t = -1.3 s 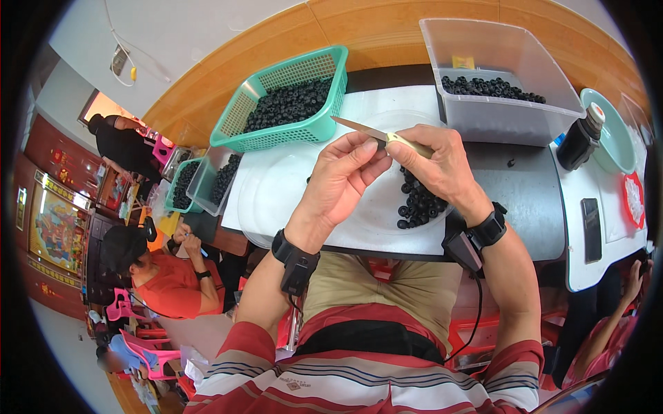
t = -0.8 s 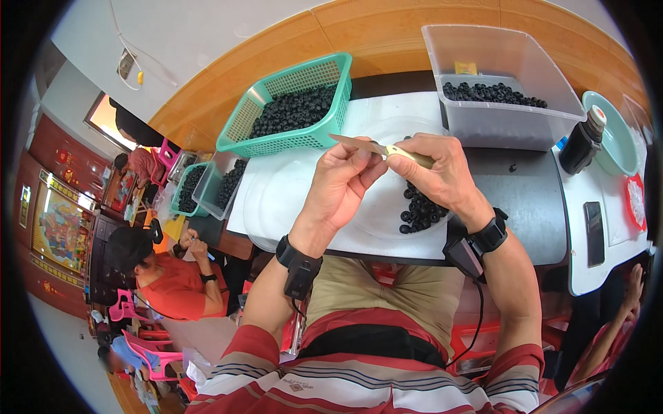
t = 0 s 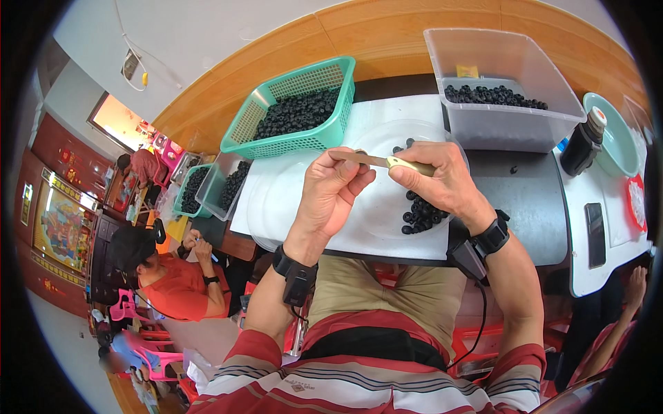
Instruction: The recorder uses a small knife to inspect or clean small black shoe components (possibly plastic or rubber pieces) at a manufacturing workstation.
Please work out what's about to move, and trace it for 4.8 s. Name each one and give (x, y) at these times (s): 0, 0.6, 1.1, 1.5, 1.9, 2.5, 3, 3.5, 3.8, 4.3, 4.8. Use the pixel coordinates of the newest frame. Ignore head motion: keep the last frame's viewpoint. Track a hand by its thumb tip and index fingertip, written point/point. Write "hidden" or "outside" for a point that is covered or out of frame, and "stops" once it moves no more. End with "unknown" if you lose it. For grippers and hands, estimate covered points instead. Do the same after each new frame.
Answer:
small knife with pale handle: (390, 162) (395, 154) (401, 140) (404, 139) (407, 136) (411, 133) (419, 133) (419, 136) (412, 135) (402, 149) (399, 154)
small round black piece: (362, 155) (365, 165) (316, 181) (318, 181) hidden hidden hidden hidden hidden hidden hidden
small round black piece: (397, 150) (397, 150) (397, 150) (397, 150) (397, 150) (404, 151) (401, 157) (401, 156) (385, 147) (381, 145) (376, 144)
left hand: (350, 162)/(352, 154) (355, 172)/(355, 164) (316, 185)/(313, 178) (317, 175)/(314, 170) (344, 163)/(341, 158) (396, 155)/(400, 148) (400, 161)/(402, 156) (409, 164)/(410, 155) (391, 151)/(391, 137) (371, 149)/(376, 140) (363, 151)/(374, 143)
right hand: (391, 174)/(396, 168) (398, 164)/(399, 160) (403, 151)/(406, 150) (407, 149)/(409, 149) (408, 147)/(410, 145) (412, 142)/(411, 142) (422, 142)/(420, 143) (422, 144)/(421, 143) (416, 144)/(415, 145) (403, 159)/(407, 154) (400, 165)/(403, 153)

